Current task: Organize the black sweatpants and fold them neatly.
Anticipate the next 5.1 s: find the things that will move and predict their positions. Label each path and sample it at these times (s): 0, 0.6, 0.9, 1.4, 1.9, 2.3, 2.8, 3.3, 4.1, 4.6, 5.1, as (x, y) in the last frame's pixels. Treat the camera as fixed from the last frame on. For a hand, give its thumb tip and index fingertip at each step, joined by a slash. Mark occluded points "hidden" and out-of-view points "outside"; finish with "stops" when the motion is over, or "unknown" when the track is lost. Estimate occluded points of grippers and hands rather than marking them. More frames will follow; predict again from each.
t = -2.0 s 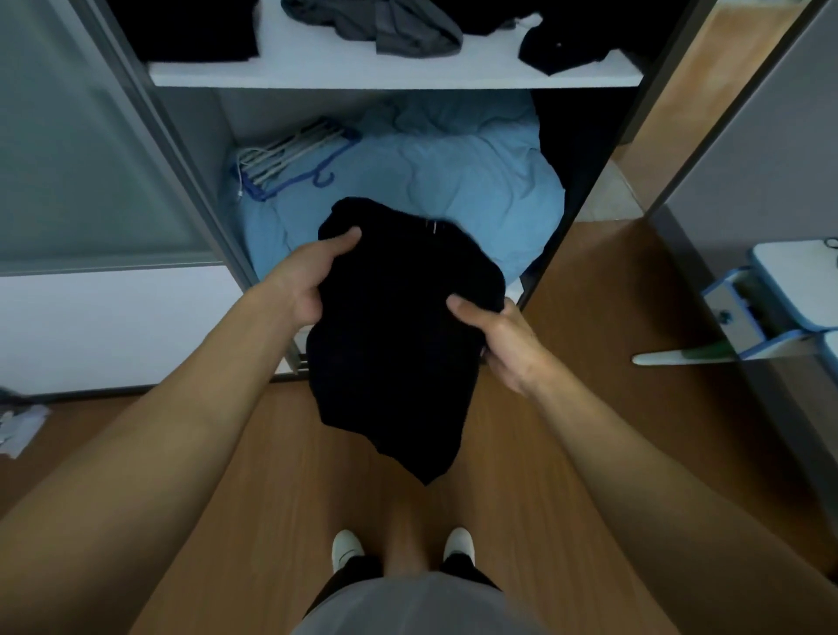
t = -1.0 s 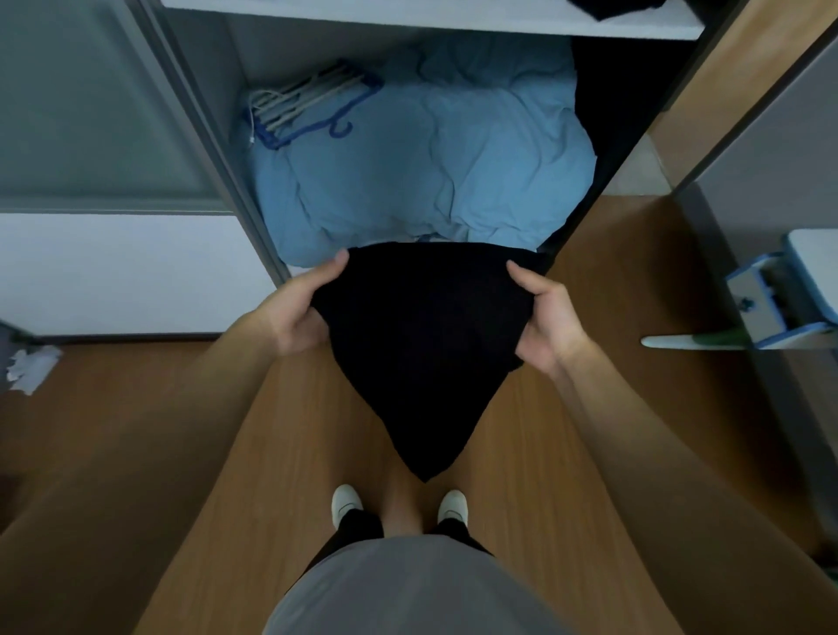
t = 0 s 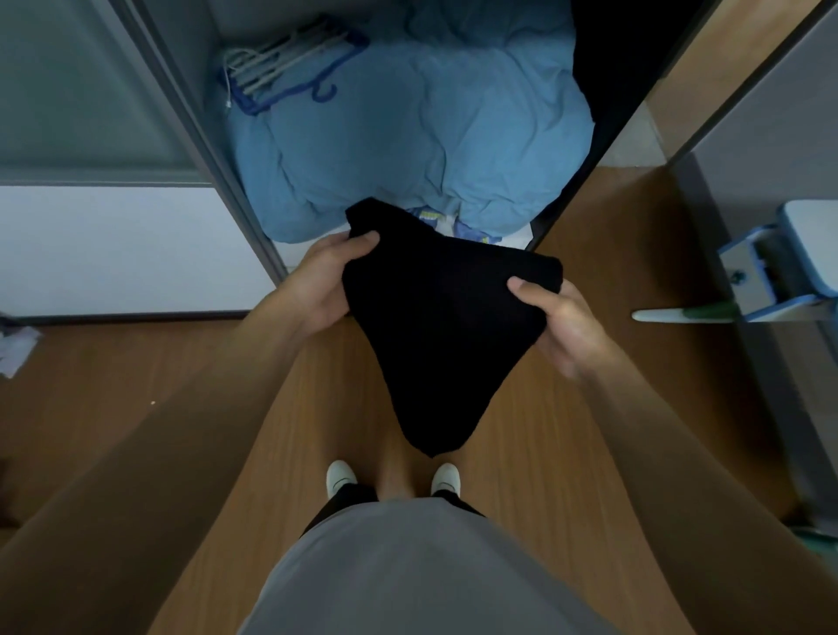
black sweatpants: (439, 321) (429, 313) (427, 320) (441, 317) (477, 318) (484, 296) (484, 293) (501, 302) (586, 314) (545, 287) (521, 273)
left hand: (380, 239)/(395, 238) (392, 260)/(395, 253) (379, 248)/(385, 246) (379, 247)/(378, 246) (441, 234)/(448, 243) (437, 212)/(430, 218) (446, 166)/(463, 188) (488, 211)/(465, 175) (533, 253)/(520, 230) (547, 193)/(547, 189) (476, 173)/(474, 168)
right hand: (508, 282)/(498, 269) (497, 279)/(492, 271) (474, 293)/(465, 273) (495, 286)/(471, 275) (547, 271)/(539, 269) (551, 263)/(556, 227) (568, 255)/(558, 221) (541, 269)/(560, 263) (610, 248)/(646, 240) (647, 236)/(608, 234) (571, 265)/(555, 238)

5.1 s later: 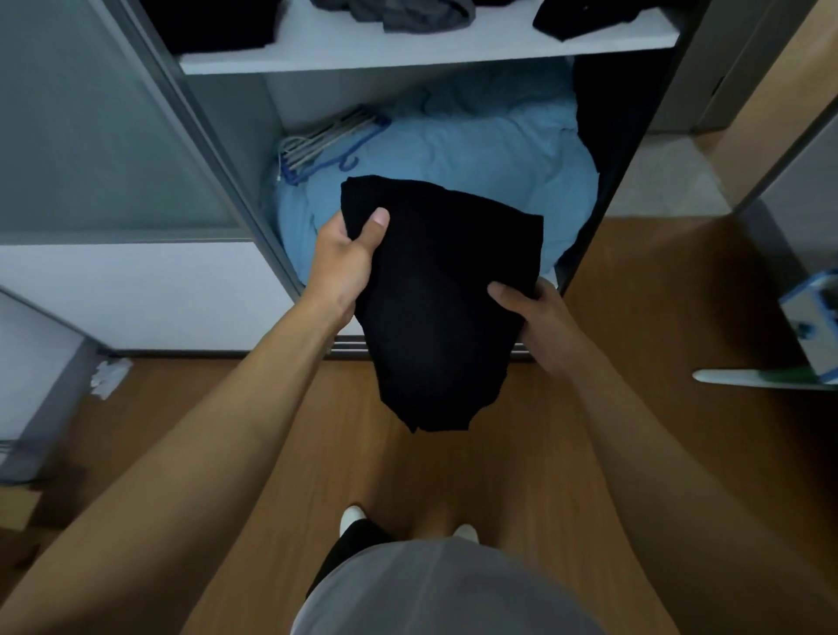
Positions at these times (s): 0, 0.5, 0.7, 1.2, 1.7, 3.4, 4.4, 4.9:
black sweatpants: (439, 299) (439, 318) (434, 325) (456, 326) (467, 330) (393, 265) (318, 195) (316, 210)
left hand: (382, 210)/(389, 207) (369, 206)/(380, 202) (366, 207)/(376, 202) (356, 268)/(380, 284) (421, 339)/(429, 318) (323, 239)/(335, 213) (238, 226)/(302, 271) unknown
right hand: (482, 290)/(481, 268) (461, 300)/(450, 292) (451, 294)/(438, 291) (476, 261)/(452, 268) (501, 245)/(471, 256) (463, 216)/(425, 237) (312, 139)/(329, 141) (317, 163)/(328, 172)

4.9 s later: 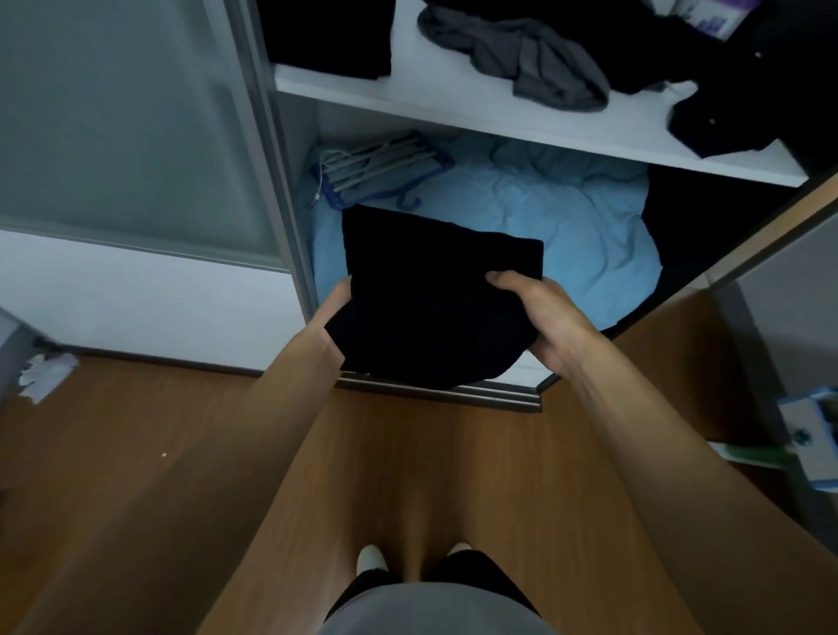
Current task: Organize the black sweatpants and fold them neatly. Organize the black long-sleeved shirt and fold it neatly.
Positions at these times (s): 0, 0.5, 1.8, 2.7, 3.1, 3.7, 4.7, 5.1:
black sweatpants: (435, 299) (506, 167) (330, 8) outside outside stops
black long-sleeved shirt: (615, 39) (615, 39) (615, 39) (615, 39) outside outside (595, 128) (534, 263)
right hand: (487, 275)/(482, 276) (559, 154)/(527, 161) outside outside (559, 49)/(576, 44) outside (611, 73)/(607, 84) (678, 146)/(654, 149)

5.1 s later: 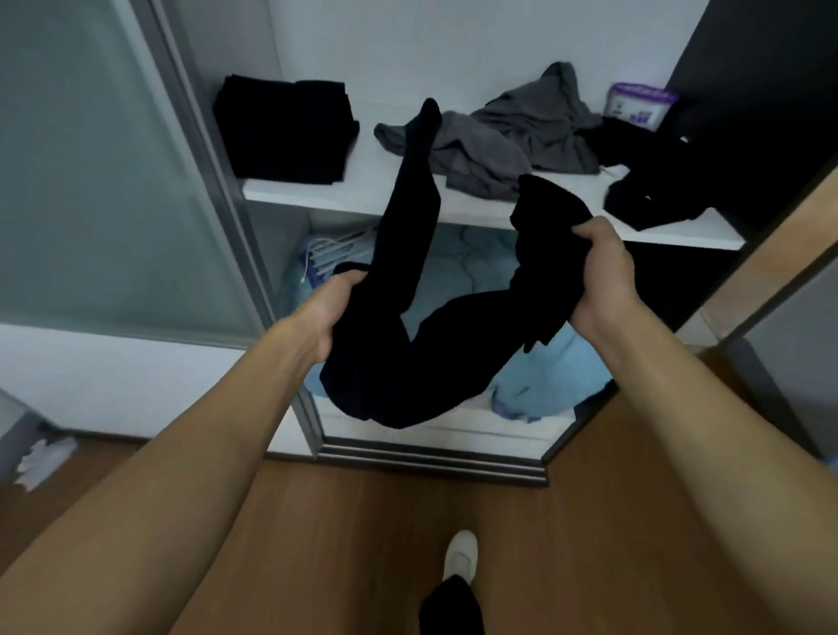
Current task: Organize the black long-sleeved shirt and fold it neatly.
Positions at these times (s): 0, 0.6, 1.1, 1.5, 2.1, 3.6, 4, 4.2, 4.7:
black long-sleeved shirt: (445, 340) (525, 555) outside outside outside outside outside outside outside
left hand: (375, 277)/(387, 299) (442, 420)/(430, 433) (552, 407)/(543, 416) (497, 493)/(489, 507) (521, 382)/(528, 408) (533, 421)/(531, 434) (436, 440)/(438, 460) (462, 414)/(472, 413) (450, 463)/(425, 483)
right hand: (564, 229)/(545, 233) (560, 269)/(563, 307) (752, 234)/(739, 265) (782, 248)/(748, 261) (553, 416)/(554, 368) (515, 448)/(535, 474) (559, 434)/(555, 434) (534, 481)/(573, 513) (591, 399)/(592, 429)

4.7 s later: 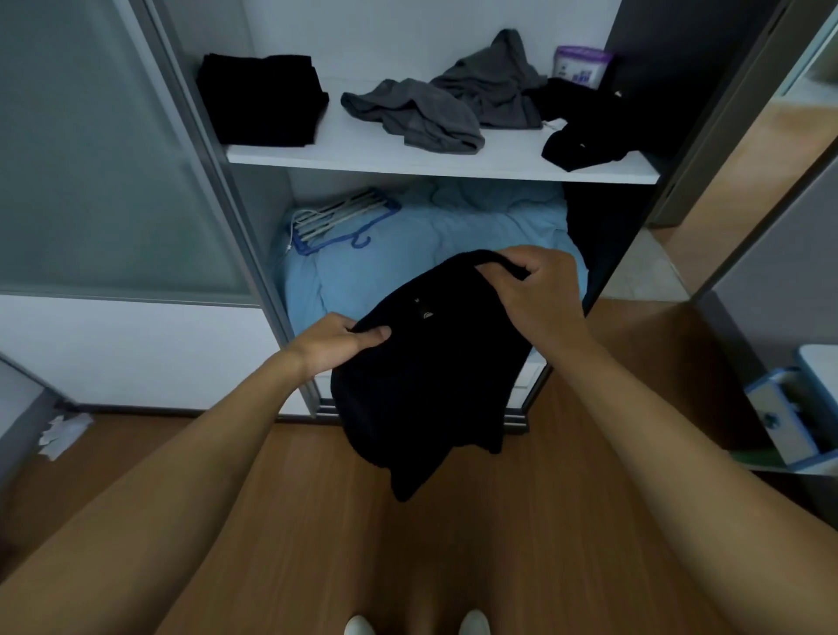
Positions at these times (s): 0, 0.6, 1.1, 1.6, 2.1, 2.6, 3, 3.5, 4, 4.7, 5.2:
black long-sleeved shirt: (429, 367) (424, 399) (452, 405) (452, 424) (451, 426) (434, 419) (443, 448) (456, 462) (469, 432) (443, 440) (436, 421)
left hand: (394, 331)/(380, 354) (375, 328)/(345, 333) (389, 327)/(394, 343) (454, 327)/(467, 341) (454, 325)/(447, 362) (456, 356)/(435, 375) (456, 363)/(459, 380) (449, 377)/(450, 366) (441, 388)/(435, 390) (401, 377)/(417, 380) (411, 362)/(425, 364)
right hand: (481, 260)/(489, 288) (526, 312)/(527, 318) (541, 319)/(529, 335) (476, 331)/(460, 352) (472, 375)/(454, 365) (481, 375)/(457, 338) (461, 367)/(467, 346) (462, 363)/(452, 354) (454, 340)/(447, 335) (467, 364)/(432, 359) (477, 352)/(476, 373)

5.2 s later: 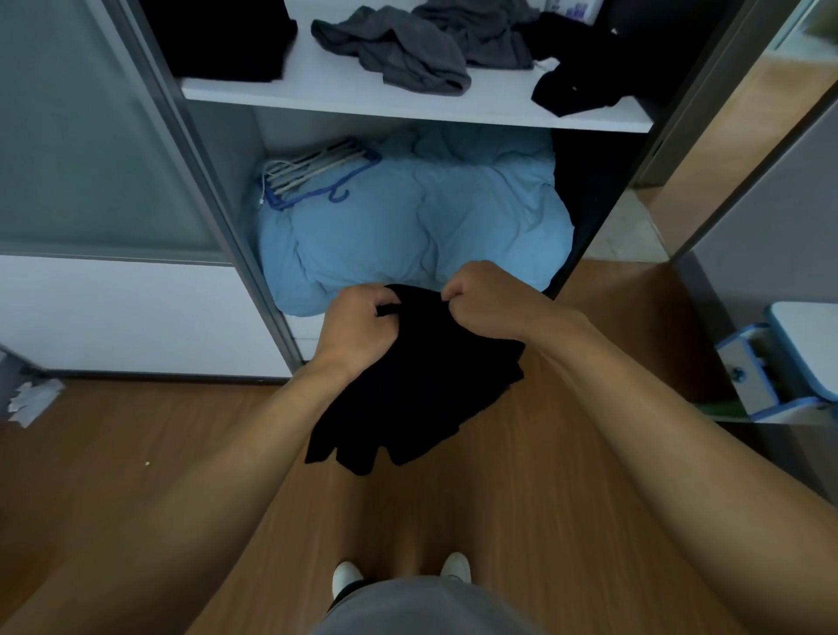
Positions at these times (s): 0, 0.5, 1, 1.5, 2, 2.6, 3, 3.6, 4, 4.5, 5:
black long-sleeved shirt: (419, 377) (426, 381) (446, 411) (424, 413) (410, 413) (427, 372) (432, 370) (389, 413) (383, 418) (402, 417) (411, 443)
left hand: (392, 317)/(407, 319) (397, 332)/(384, 343) (401, 353)/(396, 357) (357, 390)/(373, 390) (333, 387)/(350, 384) (383, 405)/(399, 398) (337, 383)/(349, 385) (281, 368)/(300, 355) (282, 349)/(282, 365) (307, 359)/(317, 355) (369, 385)/(367, 385)
right hand: (461, 306)/(460, 327) (417, 296)/(453, 317) (436, 326)/(468, 333) (415, 348)/(409, 351) (406, 343)/(389, 336) (448, 283)/(411, 281) (479, 292)/(441, 281) (476, 357)/(455, 373) (386, 424)/(409, 413) (430, 388)/(422, 397) (408, 383)/(403, 392)

